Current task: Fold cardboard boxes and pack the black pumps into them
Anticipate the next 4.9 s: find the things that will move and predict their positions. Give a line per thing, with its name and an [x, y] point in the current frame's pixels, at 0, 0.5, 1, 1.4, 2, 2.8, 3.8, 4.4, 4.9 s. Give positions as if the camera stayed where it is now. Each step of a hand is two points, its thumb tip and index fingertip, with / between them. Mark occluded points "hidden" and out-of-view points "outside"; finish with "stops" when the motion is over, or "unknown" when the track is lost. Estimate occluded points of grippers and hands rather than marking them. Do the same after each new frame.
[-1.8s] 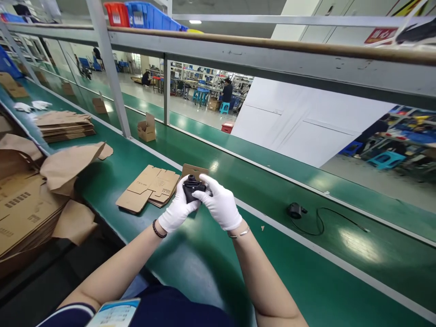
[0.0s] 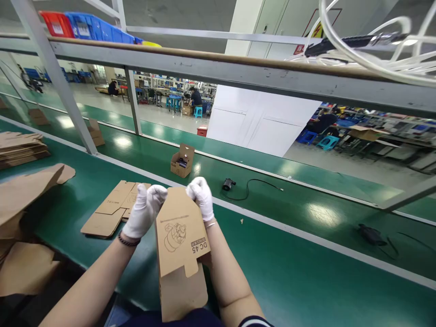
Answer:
black pump with cable: [228, 184] [228, 184] [228, 184] [228, 184] [228, 184] [228, 184] [196, 184] [189, 208] [182, 226]
brown cardboard box: [181, 245] [168, 210] [171, 213] [172, 202] [175, 200] [159, 198] stops
left hand: [147, 185]/[167, 196] [149, 200]/[148, 196] [142, 199]/[144, 197] [162, 190]/[164, 183] [174, 212]/[172, 191] [149, 199]/[140, 184] [195, 181]/[202, 180] [203, 225]/[202, 198] [189, 249]/[195, 225]
right hand: [190, 181]/[194, 184] [188, 196]/[186, 176] [195, 192]/[188, 171] [184, 196]/[181, 188] [194, 188]/[191, 178] [174, 176]/[178, 177] [216, 228]/[222, 238] [203, 193]/[204, 197] [220, 186]/[215, 183]

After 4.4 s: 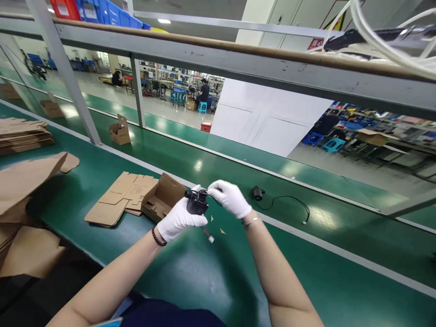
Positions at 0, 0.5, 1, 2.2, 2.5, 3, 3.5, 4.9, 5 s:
black pump with cable: [197, 202] [189, 219] [170, 197] [186, 158] [172, 166] [157, 190] [162, 182] [164, 143] [162, 144]
brown cardboard box: [162, 198] [162, 198] [162, 198] [169, 188] [168, 226] [172, 192] [172, 184] [165, 143] [162, 144]
left hand: [208, 219]/[207, 193] [194, 242]/[199, 219] [185, 203]/[176, 175] [178, 193]/[176, 180] [180, 222]/[173, 218] [178, 214]/[178, 213] [177, 207]/[173, 208] [158, 156]/[159, 157] [155, 156]/[157, 158]
right hand: [208, 188]/[209, 192] [226, 181]/[220, 178] [197, 216]/[195, 213] [199, 159]/[197, 156] [190, 170]/[188, 166] [177, 197]/[178, 196] [177, 192]/[177, 190] [180, 170]/[180, 169] [180, 171]/[180, 168]

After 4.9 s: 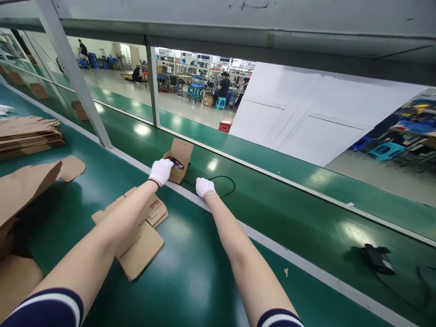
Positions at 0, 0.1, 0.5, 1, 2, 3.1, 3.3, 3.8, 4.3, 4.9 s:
black pump with cable: [176, 163] [172, 164] [162, 156] [45, 203] stops
black pump with cable: hidden hidden [177, 159] [186, 180] outside stops
brown cardboard box: [177, 161] [173, 161] [163, 153] [67, 195] stops
brown cardboard box: [136, 236] [136, 236] [136, 236] [127, 228] [129, 215] hidden hidden hidden outside [200, 270]
left hand: [168, 166]/[170, 167] [165, 166]/[167, 167] [154, 161]/[156, 162] [162, 228]/[161, 213] [158, 222]/[167, 195] [193, 256]/[191, 252] [209, 283]/[201, 224] outside/[224, 306] [225, 299]/[219, 278] [190, 246]/[175, 208]
right hand: [194, 183]/[195, 181] [195, 185]/[195, 180] [182, 180]/[185, 175] [208, 200]/[208, 203] unknown

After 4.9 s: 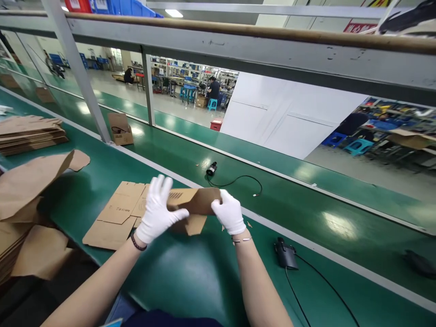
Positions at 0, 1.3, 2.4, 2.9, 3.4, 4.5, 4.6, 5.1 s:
black pump with cable: [212, 169] [223, 195] [173, 217] [199, 258] [165, 212] hidden hidden [210, 168]
brown cardboard box: [191, 207] [183, 200] [183, 200] [183, 200] [183, 200] [201, 174] [212, 169] [212, 165]
brown cardboard box: [117, 214] [117, 214] [117, 214] [117, 214] [117, 214] [130, 206] [132, 208] [168, 202]
left hand: [184, 202]/[173, 180] [223, 197]/[214, 181] [187, 204]/[185, 198] [208, 267]/[213, 208] [181, 206]/[174, 189] [145, 186]/[133, 182] [142, 185]/[133, 182] [162, 169]/[167, 173]
right hand: [213, 198]/[211, 197] [222, 219]/[220, 203] [200, 257]/[201, 255] [205, 205]/[200, 205] [192, 231]/[186, 219] [199, 194]/[193, 184] [208, 183]/[206, 175] [185, 177]/[187, 171]

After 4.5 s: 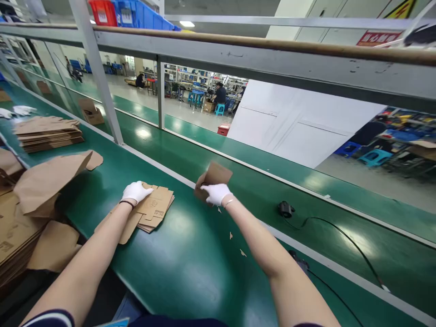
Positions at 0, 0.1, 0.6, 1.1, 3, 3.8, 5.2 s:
black pump with cable: [285, 210] [285, 210] [285, 210] [285, 210] [227, 172] [234, 246] [189, 210]
brown cardboard box: [212, 181] [222, 175] [233, 175] stops
brown cardboard box: [140, 209] [142, 210] [179, 207] [200, 224] [197, 205] stops
left hand: [155, 189]/[143, 185] [151, 188]/[143, 185] [176, 175]/[179, 178] [192, 199]/[186, 182] [219, 230]/[218, 208] [241, 258]/[241, 216] [196, 220]/[184, 190]
right hand: [208, 200]/[202, 190] [217, 190]/[214, 181] [197, 183]/[198, 177] [223, 206]/[209, 191] [224, 176]/[230, 169] [231, 208]/[230, 208] [193, 208]/[188, 192]

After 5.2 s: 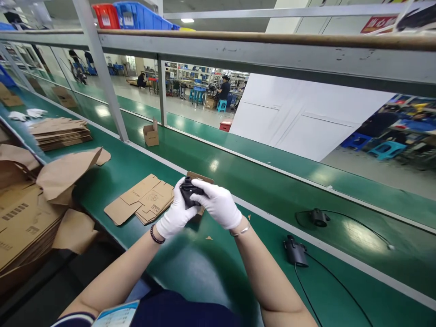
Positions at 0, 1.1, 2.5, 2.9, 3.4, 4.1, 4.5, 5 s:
black pump with cable: [191, 192] hidden [197, 148] stops
black pump with cable: [319, 217] [319, 217] [319, 217] [319, 217] [230, 177] [228, 181] [229, 209] [214, 213]
brown cardboard box: [138, 200] [158, 188] [214, 201] [204, 182] [198, 189] stops
left hand: [198, 203]/[187, 177] [163, 164]/[153, 157] [213, 218]/[210, 193] [191, 186]/[174, 166] [195, 190]/[188, 172] [229, 172]/[225, 175] [233, 226]/[229, 179] [212, 238]/[215, 179]
right hand: [194, 192]/[190, 178] [196, 164]/[203, 150] [229, 190]/[221, 187] [225, 186]/[224, 179] [228, 171]/[240, 169] [245, 204]/[239, 192] [233, 182]/[229, 185] [223, 189]/[224, 190]

